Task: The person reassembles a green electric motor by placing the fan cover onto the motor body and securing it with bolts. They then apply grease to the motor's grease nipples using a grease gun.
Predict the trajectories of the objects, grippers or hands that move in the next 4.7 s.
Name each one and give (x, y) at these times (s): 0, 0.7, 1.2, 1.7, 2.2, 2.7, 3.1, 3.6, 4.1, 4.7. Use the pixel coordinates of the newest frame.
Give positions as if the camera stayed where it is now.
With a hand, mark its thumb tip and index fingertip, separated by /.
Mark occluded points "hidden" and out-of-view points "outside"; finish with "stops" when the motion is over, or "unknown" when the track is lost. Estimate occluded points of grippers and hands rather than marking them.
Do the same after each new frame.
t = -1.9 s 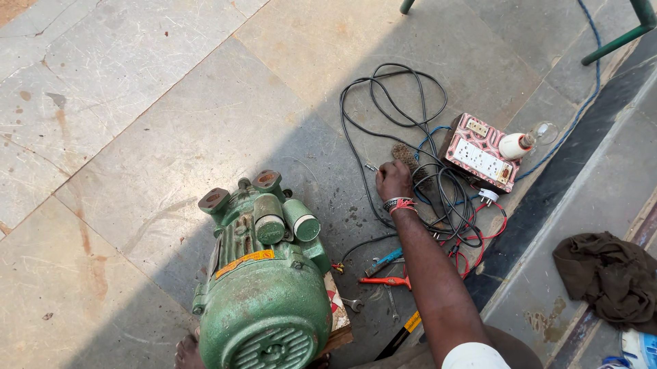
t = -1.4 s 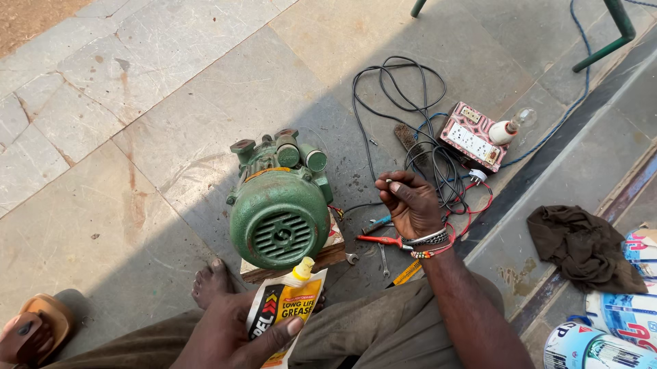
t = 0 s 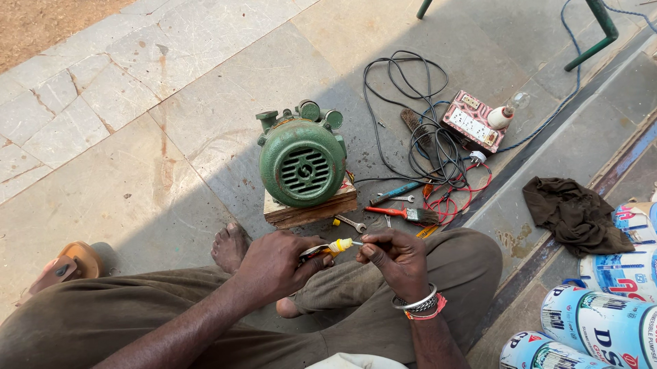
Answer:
yellow grease pouch: (316, 252) (317, 252) (315, 252) (313, 252) (300, 229) (298, 230) (302, 238) (304, 240) (298, 231) (285, 221)
small metal bolt: (358, 243) (359, 242) (355, 241) (354, 244) (363, 208) (352, 217) (345, 229) (343, 233) (359, 213) (341, 186)
left hand: (332, 262)/(325, 252) (330, 262)/(326, 251) (326, 263)/(326, 250) (322, 263)/(323, 248) (305, 240)/(309, 221) (307, 240)/(308, 226) (310, 249)/(314, 227) (312, 253)/(313, 231) (304, 242)/(308, 222) (292, 231)/(295, 211)
right hand: (366, 248)/(364, 237) (366, 250)/(368, 240) (363, 247)/(360, 237) (359, 253)/(359, 245) (369, 215)/(368, 205) (361, 223)/(361, 212) (351, 235)/(353, 223) (347, 242)/(347, 232) (368, 219)/(369, 210) (342, 191)/(347, 185)

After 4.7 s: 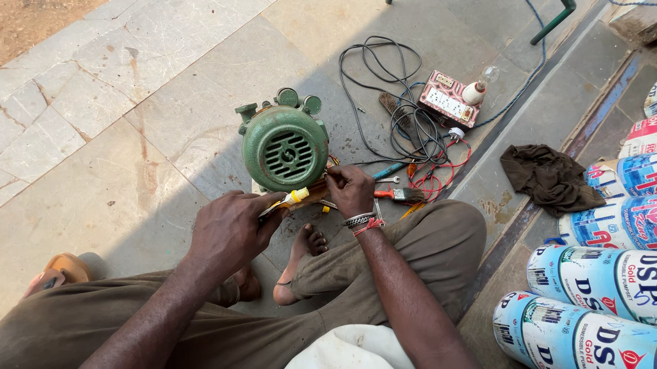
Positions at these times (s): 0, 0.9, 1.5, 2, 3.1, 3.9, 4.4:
yellow grease pouch: (274, 207) (277, 208) (277, 208) (278, 212) (294, 212) (310, 205) (310, 206)
left hand: (282, 216)/(283, 197) (285, 217)/(285, 200) (283, 219)/(284, 200) (287, 220)/(289, 199) (301, 221)/(302, 207) (314, 214)/(314, 202) (316, 212)/(315, 203)
right hand: (329, 177)/(333, 171) (329, 175)/(334, 171) (327, 175)/(332, 171) (328, 175)/(333, 171) (330, 174)/(333, 163) (334, 171)/(335, 155) (334, 167)/(339, 163)

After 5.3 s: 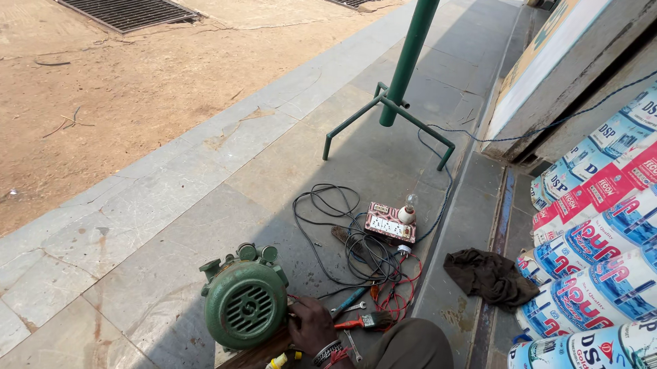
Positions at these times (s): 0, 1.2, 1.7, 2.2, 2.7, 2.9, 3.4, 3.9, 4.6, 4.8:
yellow grease pouch: (270, 366) outside hidden hidden hidden outside (249, 353) (258, 365) outside (253, 368)
small metal bolt: (317, 244) (317, 244) (317, 244) (325, 248) (325, 270) (325, 284) (324, 344) (285, 347) stops
left hand: (285, 360)/(287, 339) outside outside outside (300, 346)/(300, 352) outside/(270, 357) (255, 353)/(255, 335) (273, 367)/(269, 351) outside/(267, 356) outside/(264, 355)
right hand: (291, 319)/(292, 309) (297, 316)/(298, 310) (331, 261)/(331, 252) (337, 257)/(335, 252) (355, 348)/(355, 339) outside (326, 316)/(324, 306) (302, 348)/(302, 337) (298, 356)/(298, 346) (300, 353)/(300, 342)

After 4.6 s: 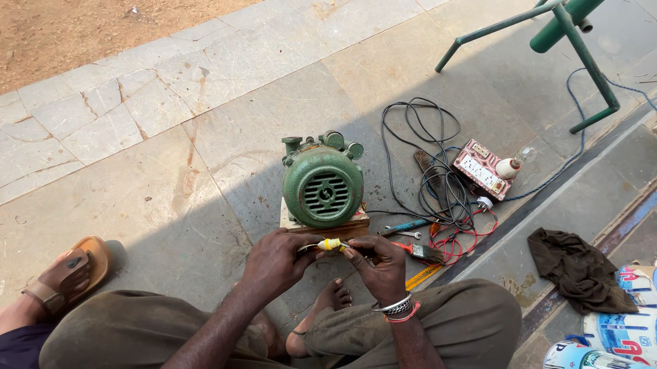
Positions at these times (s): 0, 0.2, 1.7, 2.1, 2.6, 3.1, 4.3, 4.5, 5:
yellow grease pouch: (311, 247) (309, 245) (323, 276) (383, 263) (387, 269) (387, 269) (409, 230) (401, 232) (386, 248)
small yellow cap: (343, 250) (343, 250) (343, 250) (343, 250) (355, 244) (366, 238) (427, 224) (400, 205) (411, 205)
small metal bolt: (345, 245) (346, 243) (456, 225) (497, 226) (495, 221) (483, 219) (438, 262) (437, 267) (425, 281)
left hand: (321, 255)/(321, 240) (322, 252)/(320, 238) (335, 270)/(331, 259) (395, 240)/(386, 234) (350, 251)/(340, 239) (367, 235)/(360, 235) (401, 225)/(400, 221) (366, 199)/(373, 196) (374, 196)/(380, 186)
right hand: (348, 253)/(351, 245) (351, 251)/(353, 242) (454, 233)/(453, 225) (482, 238)/(484, 233) (480, 240)/(481, 235) (473, 238)/(474, 232) (421, 264)/(419, 257) (422, 266)/(417, 258) (411, 279)/(402, 270)

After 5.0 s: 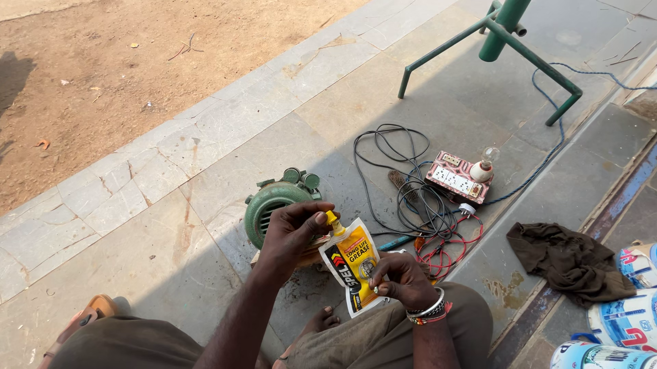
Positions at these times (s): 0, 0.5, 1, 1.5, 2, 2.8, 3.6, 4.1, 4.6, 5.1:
yellow grease pouch: (354, 266) (356, 268) (361, 270) (361, 269) (364, 272) (406, 233) (390, 208) stops
small yellow cap: (331, 216) (335, 225) (340, 227) (343, 223) (343, 229) (403, 202) (415, 206) stops
small metal bolt: (376, 289) (374, 288) (383, 288) (381, 287) (382, 290) hidden (318, 266) (300, 263) (284, 260) (270, 257)
left hand: (323, 217)/(331, 208) (327, 228)/(334, 218) (328, 228)/(334, 199) (338, 226)/(335, 205) (337, 231)/(341, 205) (330, 229)/(331, 207) (312, 283)/(306, 268) (277, 256)/(276, 253) (284, 251)/(283, 250) (283, 248)/(280, 245)
right hand: (381, 292)/(376, 286) (378, 288)/(374, 283) (388, 289)/(381, 283) (386, 288)/(381, 284) (386, 290)/(382, 285) (405, 239)/(406, 236) (329, 268)/(324, 273) (361, 241)/(358, 234) (351, 248)/(349, 241) (292, 256)/(305, 203)

